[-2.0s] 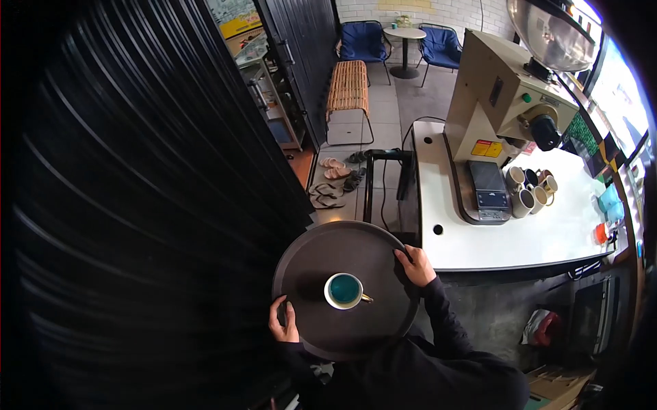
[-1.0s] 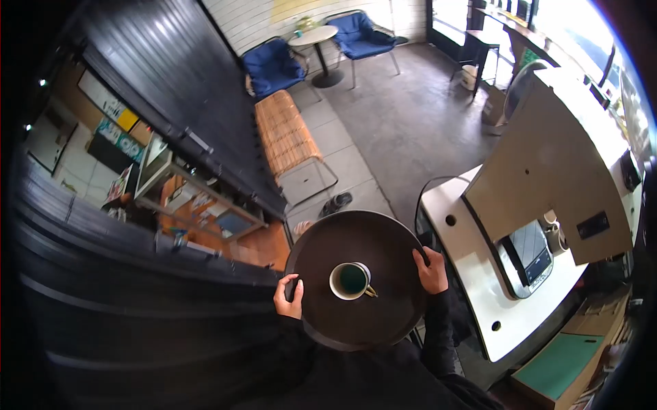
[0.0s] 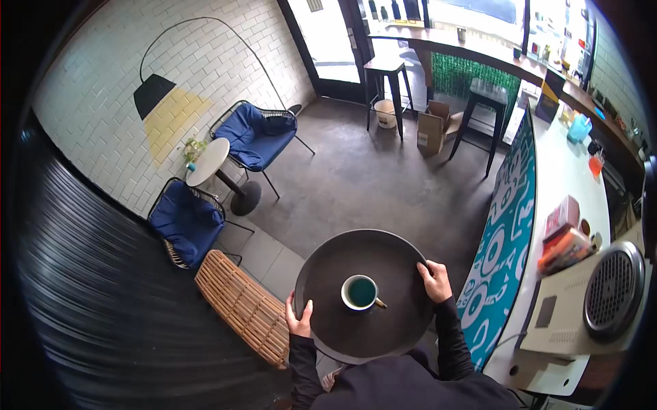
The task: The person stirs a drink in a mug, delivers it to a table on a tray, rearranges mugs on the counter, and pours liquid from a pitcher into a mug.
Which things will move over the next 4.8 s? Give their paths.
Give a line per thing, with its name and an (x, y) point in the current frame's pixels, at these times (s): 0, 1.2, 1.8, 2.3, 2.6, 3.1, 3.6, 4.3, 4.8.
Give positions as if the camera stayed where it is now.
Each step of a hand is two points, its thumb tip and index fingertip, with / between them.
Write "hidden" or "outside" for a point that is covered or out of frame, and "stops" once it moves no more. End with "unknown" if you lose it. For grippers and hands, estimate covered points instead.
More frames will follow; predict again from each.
round dark brown serving tray: (364, 296) (233, 162) (214, 158) (207, 159) (189, 174) (189, 206) (184, 191) (186, 196) (187, 174)
white gold-handled mug with blue drink: (359, 292) (220, 146) (204, 146) (178, 133) (175, 133) (194, 150) stops
left hand: (309, 302)/(295, 291) (210, 178)/(216, 192) (197, 174)/(204, 183) (191, 173)/(198, 180) (175, 183)/(180, 192) (176, 217)/(178, 226) (172, 201)/(176, 209) (173, 208)/(174, 216) (171, 187)/(176, 191)
right hand: (419, 263)/(424, 271) (253, 140)/(255, 135) (202, 125)/(204, 119) (189, 146)/(188, 137) (185, 145)/(187, 138) (203, 161)/(203, 154) (203, 168)/(203, 160) (202, 170)/(203, 161) (208, 144)/(210, 147)

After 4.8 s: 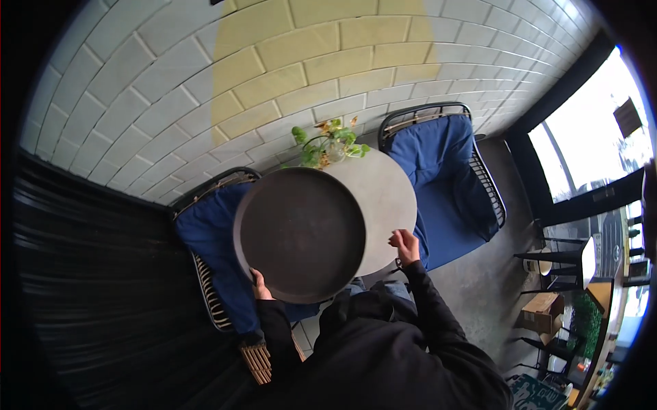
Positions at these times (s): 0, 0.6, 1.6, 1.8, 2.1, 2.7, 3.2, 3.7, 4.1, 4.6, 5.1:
round dark brown serving tray: (300, 236) (480, 299) outside outside outside outside outside outside hidden hidden hidden
white gold-handled mug with blue drink: (355, 248) (368, 256) hidden hidden hidden hidden hidden hidden hidden hidden hidden
left hand: (253, 270)/(259, 265) (431, 255)/(419, 245) (512, 401)/(502, 399) outside outside outside outside outside outside outside outside
right hand: (394, 232)/(392, 232) (509, 326)/(504, 311) outside outside outside outside outside outside unknown

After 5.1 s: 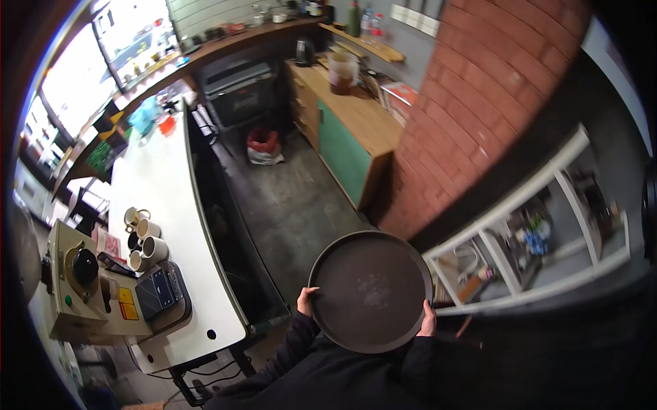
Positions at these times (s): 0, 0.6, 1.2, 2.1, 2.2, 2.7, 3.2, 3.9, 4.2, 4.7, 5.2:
round dark brown serving tray: (371, 291) (344, 170) (350, 129) (360, 112) (359, 107) (348, 105) (348, 105) hidden hidden hidden hidden
left hand: (307, 288)/(317, 287) (300, 200)/(308, 198) (316, 131)/(323, 139) (332, 119)/(330, 122) (332, 119)/(329, 121) (286, 103)/(289, 105) (196, 118)/(198, 117) (162, 136)/(162, 137) (160, 150)/(159, 154) (161, 196)/(158, 206) (142, 232)/(135, 237)
right hand: (427, 299)/(418, 295) (384, 170)/(379, 166) (379, 148)/(384, 150) (379, 132)/(387, 134) (371, 118)/(376, 120) (306, 96)/(306, 99) (216, 108)/(215, 112) (168, 129)/(170, 134) (162, 143)/(164, 147) (159, 175)/(160, 179) (158, 190)/(159, 194)

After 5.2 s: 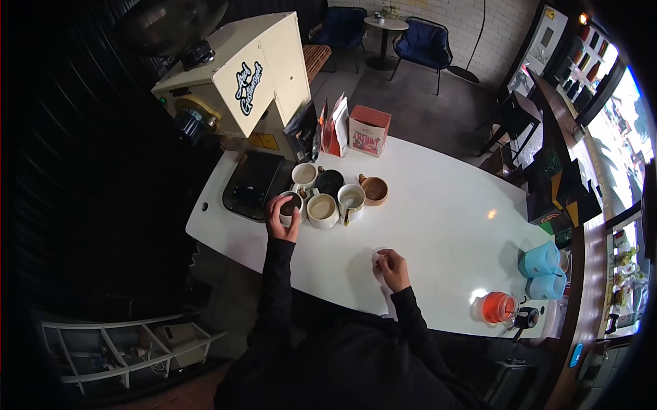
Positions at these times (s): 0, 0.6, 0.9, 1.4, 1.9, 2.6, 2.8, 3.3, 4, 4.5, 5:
white mug with dark gray interior: (289, 207) (293, 206) (295, 207) (296, 206) (296, 207) (294, 219) (294, 218) (293, 217) (298, 223) (301, 228) (300, 230)
left hand: (297, 211)/(290, 198) (303, 212)/(298, 178) (304, 213)/(302, 179) (305, 208)/(304, 181) (306, 208)/(303, 182) (304, 219)/(298, 192) (303, 218)/(298, 191) (304, 219)/(300, 188) (312, 230)/(310, 208) (316, 233)/(309, 217) (313, 235)/(308, 219)
right hand: (380, 257)/(378, 254) (381, 255)/(379, 254) (383, 254)/(379, 253) (384, 254)/(380, 252) (384, 256)/(379, 254) (384, 255)/(380, 252) (384, 256)/(379, 253) (384, 257)/(379, 253) (384, 256)/(380, 253) (381, 258)/(378, 254) (319, 237)/(318, 204)

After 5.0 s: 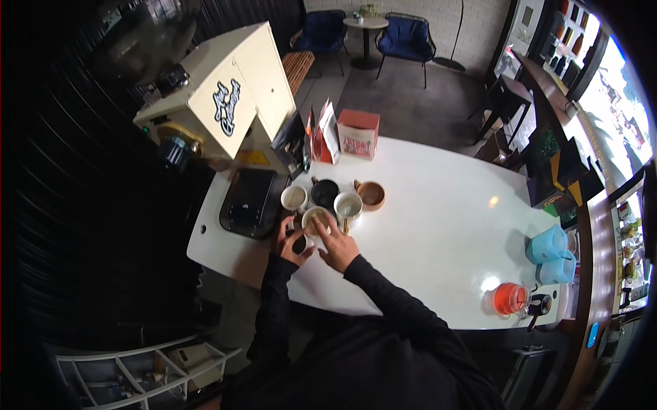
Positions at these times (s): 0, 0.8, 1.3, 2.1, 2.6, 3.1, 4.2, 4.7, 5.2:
white mug with dark gray interior: (300, 244) (298, 249) (302, 261) (313, 262) (316, 260) (314, 262) (305, 256) stops
wide cream mug: (317, 222) (316, 228) (322, 242) (339, 253) stops
black mug: (324, 193) (324, 193) (324, 193) (324, 193) (324, 193) (324, 193) (324, 193) (324, 193) (339, 185)
left hand: (313, 248)/(306, 232) (312, 253)/(310, 239) (313, 265)/(314, 252) (322, 270)/(327, 257) (324, 270)/(330, 255) (323, 267)/(327, 243) (291, 231)/(291, 220) (324, 212)/(329, 177) (337, 200)/(347, 172)
right hand: (319, 250)/(314, 217) (316, 242)/(317, 213) (316, 257)/(324, 226) (330, 267)/(346, 236) (331, 265)/(351, 235) (332, 266)/(351, 235) (364, 255)/(378, 230) (373, 212)/(373, 176) (372, 212)/(371, 178)

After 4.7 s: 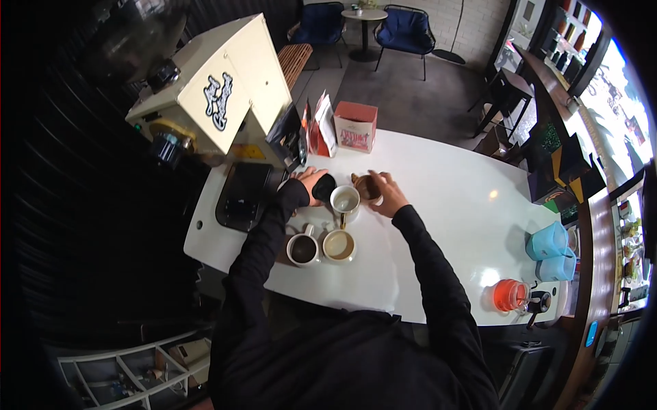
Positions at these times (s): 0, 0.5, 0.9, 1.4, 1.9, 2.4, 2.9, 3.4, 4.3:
black mug: (323, 187) (337, 178) (374, 133) (436, 246) (432, 268) stops
brown ceramic mug: (369, 189) (368, 188) (416, 211) (458, 275) (462, 292) (460, 287) stops
left hand: (321, 206)/(326, 170) (334, 194)/(344, 166) (367, 154)/(382, 114) (414, 251)/(451, 243) (416, 270)/(447, 267) (418, 278)/(449, 269) (428, 293)/(455, 262) (428, 295)/(438, 283) (433, 320)/(444, 292)
right hand: (370, 206)/(371, 170) (370, 206)/(369, 172) (409, 227)/(425, 196) (442, 284)/(472, 266) (449, 297)/(477, 286) (444, 293)/(477, 282) (444, 299)/(487, 284) (447, 314)/(485, 297) (448, 338)/(462, 330)

